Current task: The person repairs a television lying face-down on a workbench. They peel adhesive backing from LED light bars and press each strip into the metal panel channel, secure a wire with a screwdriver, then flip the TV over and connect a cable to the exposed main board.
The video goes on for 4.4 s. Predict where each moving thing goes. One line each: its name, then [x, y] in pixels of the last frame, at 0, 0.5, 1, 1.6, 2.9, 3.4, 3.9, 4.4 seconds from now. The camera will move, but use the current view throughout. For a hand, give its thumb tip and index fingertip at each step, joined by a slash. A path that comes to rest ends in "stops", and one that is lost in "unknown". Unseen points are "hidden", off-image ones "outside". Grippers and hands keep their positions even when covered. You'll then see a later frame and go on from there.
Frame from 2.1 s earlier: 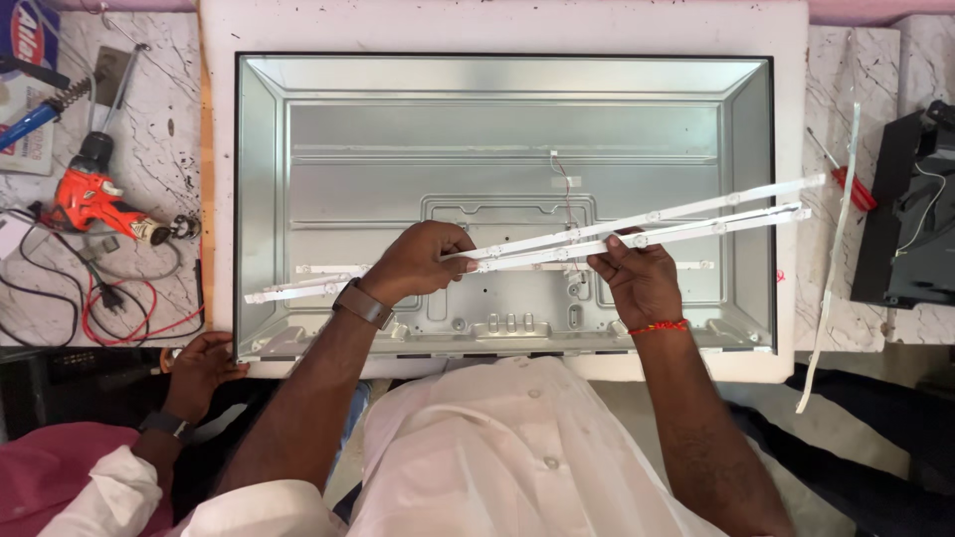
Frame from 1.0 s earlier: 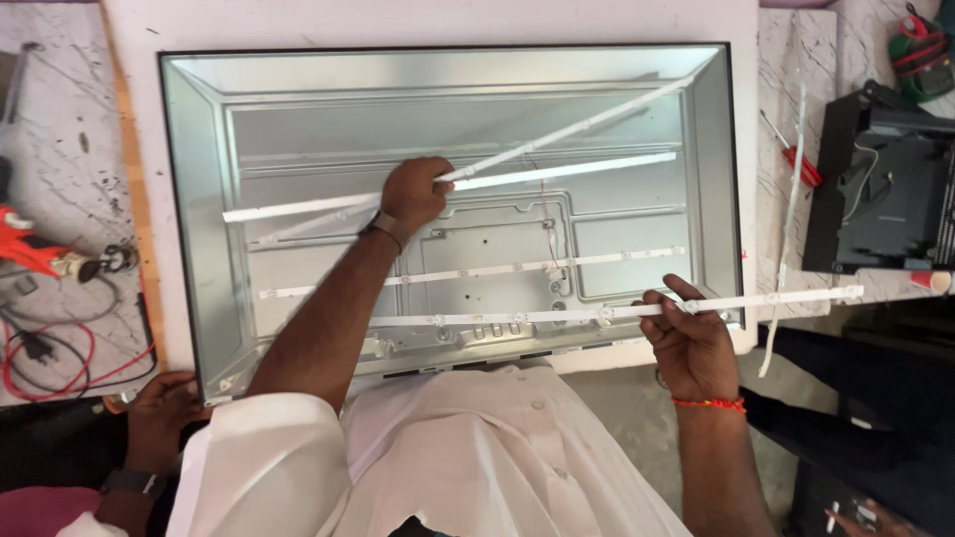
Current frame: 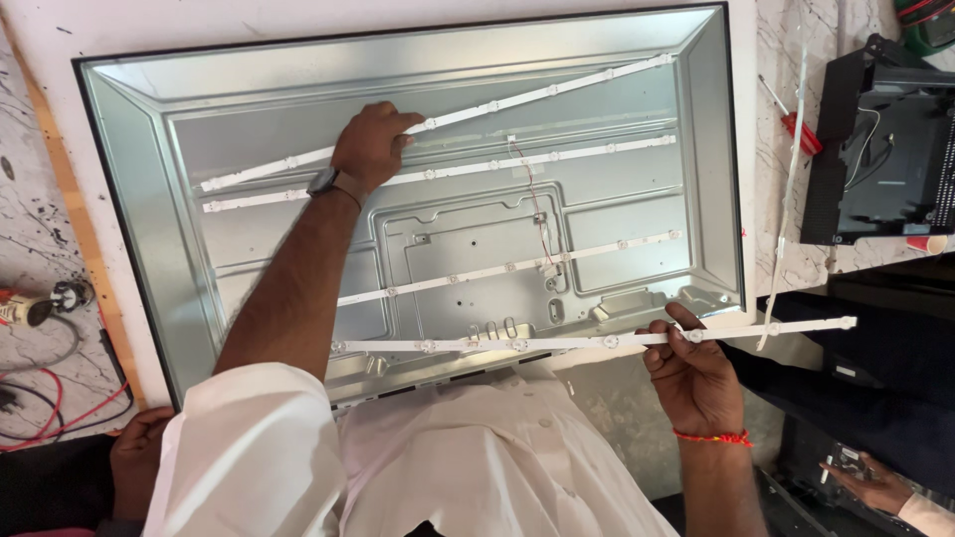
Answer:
white LED strip: [567, 343] [561, 344] [516, 347] outside outside hidden hidden hidden
left hand: [415, 130]/[434, 108] [420, 144]/[413, 104] [452, 397]/[445, 372] outside outside outside [468, 384]/[436, 329] [534, 359]/[507, 314]
right hand: [679, 333]/[672, 308] [674, 331]/[669, 306] [629, 297]/[621, 277] [637, 424]/[617, 397] [618, 346]/[618, 331] [578, 342]/[568, 314] [572, 342]/[548, 302] [633, 314]/[608, 283]

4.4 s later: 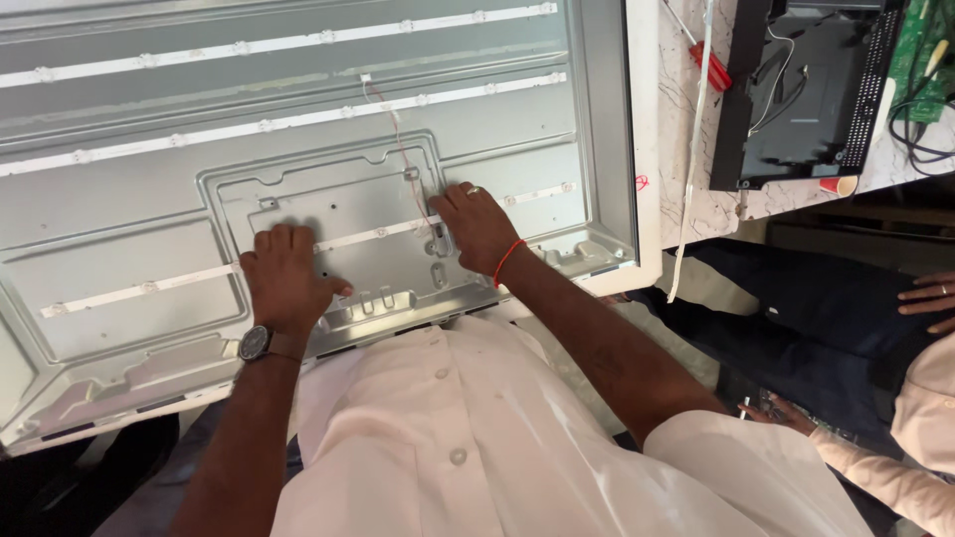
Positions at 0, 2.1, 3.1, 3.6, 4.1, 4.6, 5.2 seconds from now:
red-handled screwdriver: [701, 55] [692, 212] [577, 234] [579, 235] [586, 244] [591, 242] [598, 238]
left hand: [349, 293]/[311, 240] [457, 191]/[437, 171] [598, 148]/[595, 115] [600, 141]/[601, 111] [604, 143]/[606, 110] [603, 140]/[601, 109] [600, 138]/[597, 107]
right hand: [467, 240]/[436, 204] [733, 145]/[724, 150] [629, 182]/[628, 158] [630, 182]/[628, 155] [639, 174]/[639, 152] [646, 167]/[642, 148] [651, 158]/[646, 137]

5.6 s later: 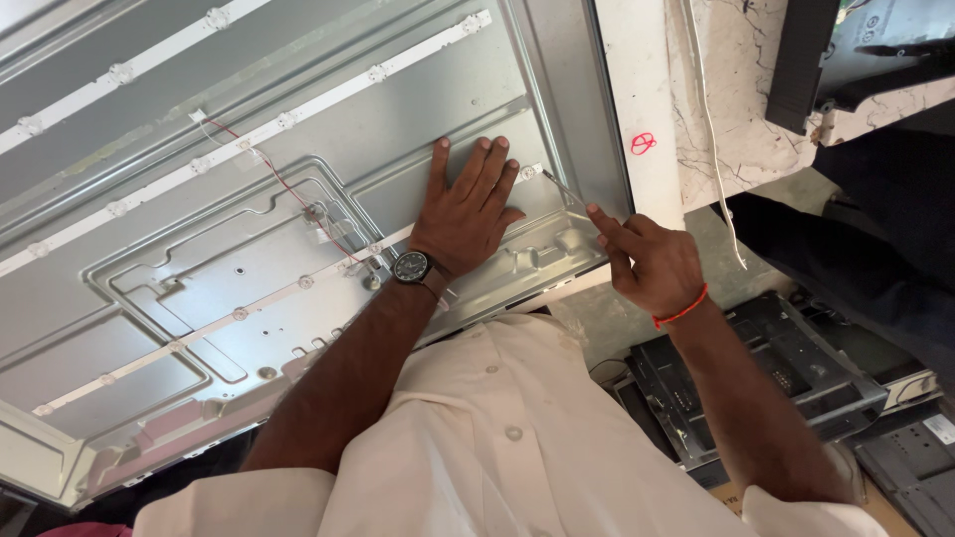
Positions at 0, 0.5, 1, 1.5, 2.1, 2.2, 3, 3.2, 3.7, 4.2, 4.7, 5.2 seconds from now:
narrow LED strip with red wire: [303, 282] [303, 282] [303, 282] [303, 282] [303, 282] [303, 282] [303, 282] [303, 282] [309, 277] [313, 271] [323, 273] [315, 267]
red-handled screwdriver: [600, 224] [593, 230] [590, 240] [589, 249] [592, 255] [590, 262] [607, 273] [609, 282] [725, 262] [713, 260] [701, 258] [701, 258]
left hand: [523, 214]/[512, 163] [527, 219]/[519, 163] [528, 225]/[518, 168] [532, 229]/[523, 169] [529, 240]/[519, 183] [532, 242]/[522, 185] [558, 266]/[568, 217] [569, 260]/[571, 231] [593, 242]/[574, 243] [593, 246]/[583, 245] [560, 270]/[544, 261] [445, 373]/[421, 368]
right hand: [609, 239]/[591, 209] [596, 248]/[587, 221] [592, 253]/[583, 228] [593, 259]/[582, 234] [592, 269]/[584, 240] [594, 267]/[585, 237] [597, 278]/[591, 249] [604, 292]/[601, 262] [702, 280]/[722, 250] [531, 311]/[546, 266] [528, 289]/[536, 243] [499, 299]/[505, 256]

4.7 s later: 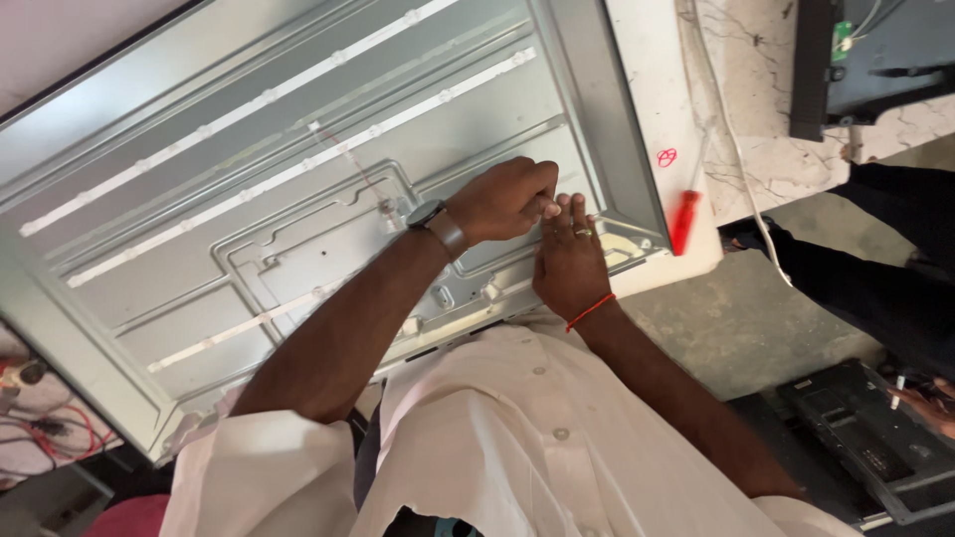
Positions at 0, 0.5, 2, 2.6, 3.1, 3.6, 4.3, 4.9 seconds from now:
narrow LED strip with red wire: [373, 273] [360, 273] [333, 285] [333, 281] [330, 285] [331, 286] [339, 281] [348, 279]
left hand: [560, 204]/[546, 195] [453, 254]/[434, 247] [321, 254]/[333, 250] [320, 257]/[322, 264] [304, 274]/[304, 275] [312, 262]/[322, 268] [292, 263]/[312, 239] [311, 295]/[284, 256]
right hand: [541, 248]/[549, 207] [516, 260]/[522, 219] [356, 254]/[361, 262] [365, 248]/[367, 250] [355, 250]/[365, 257] [358, 248]/[365, 254] [366, 239]/[367, 261] [361, 246]/[359, 265]

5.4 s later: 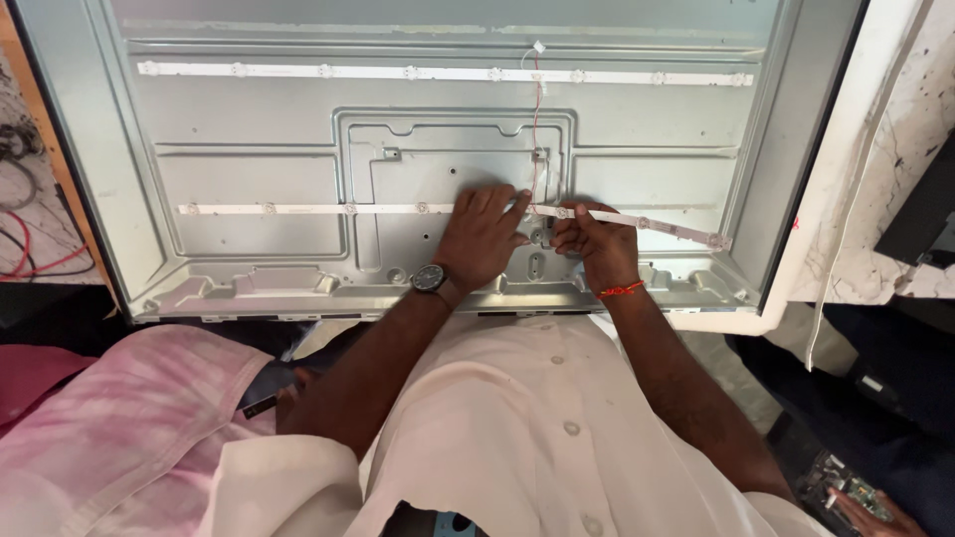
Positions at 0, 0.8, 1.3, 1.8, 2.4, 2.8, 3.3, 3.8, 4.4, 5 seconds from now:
narrow LED strip with red wire: [448, 209] [451, 217] [459, 212] [453, 210] [451, 211] [452, 210] [459, 207] [459, 209] [462, 217] [464, 226]
left hand: [525, 244]/[523, 199] [531, 245]/[534, 212] [533, 238]/[538, 207] [506, 248]/[514, 208] [502, 242]/[513, 211] [502, 249]/[504, 211] [490, 250]/[498, 207] [483, 252]/[484, 217] [475, 255]/[471, 222] [445, 253]/[445, 223]

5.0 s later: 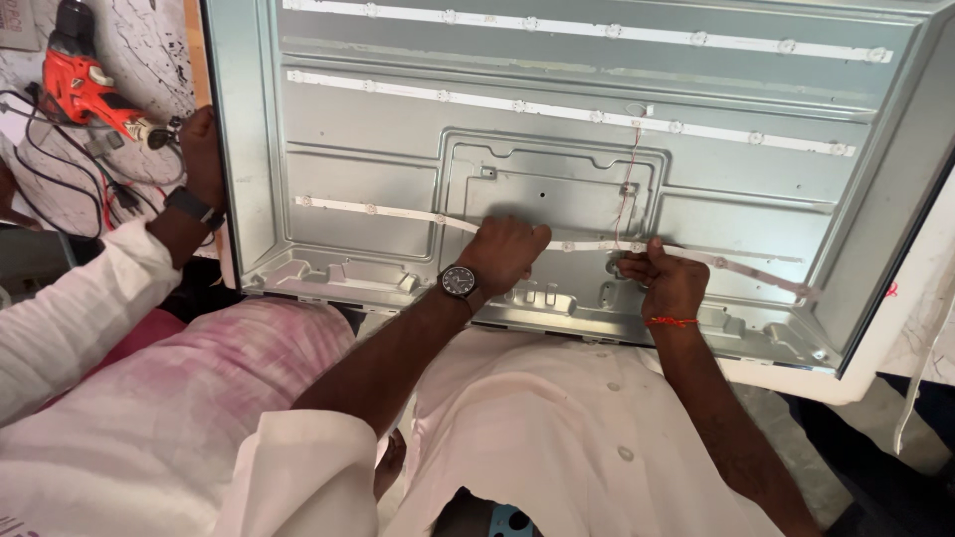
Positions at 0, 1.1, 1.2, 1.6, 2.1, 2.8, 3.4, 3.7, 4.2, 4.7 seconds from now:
narrow LED strip with red wire: [548, 245] [539, 237] [536, 237] [535, 233] [534, 235] [534, 235] [534, 233] [532, 233] [531, 233] [528, 240]
left hand: [526, 268]/[531, 239] [444, 259]/[447, 227] [444, 258]/[445, 229] [424, 264]/[422, 215] [419, 255]/[411, 232] [403, 255]/[396, 226] [378, 252]/[369, 208] [379, 249]/[369, 218] [362, 247]/[350, 216] [362, 256]/[339, 227]
right hand: [657, 236]/[645, 247] [643, 232]/[632, 246] [639, 232]/[629, 246] [644, 230]/[630, 245] [639, 230]/[627, 244] [637, 231]/[626, 244] [640, 230]/[628, 243] [636, 230]/[623, 243] [635, 228]/[623, 241] [648, 237]/[634, 248]

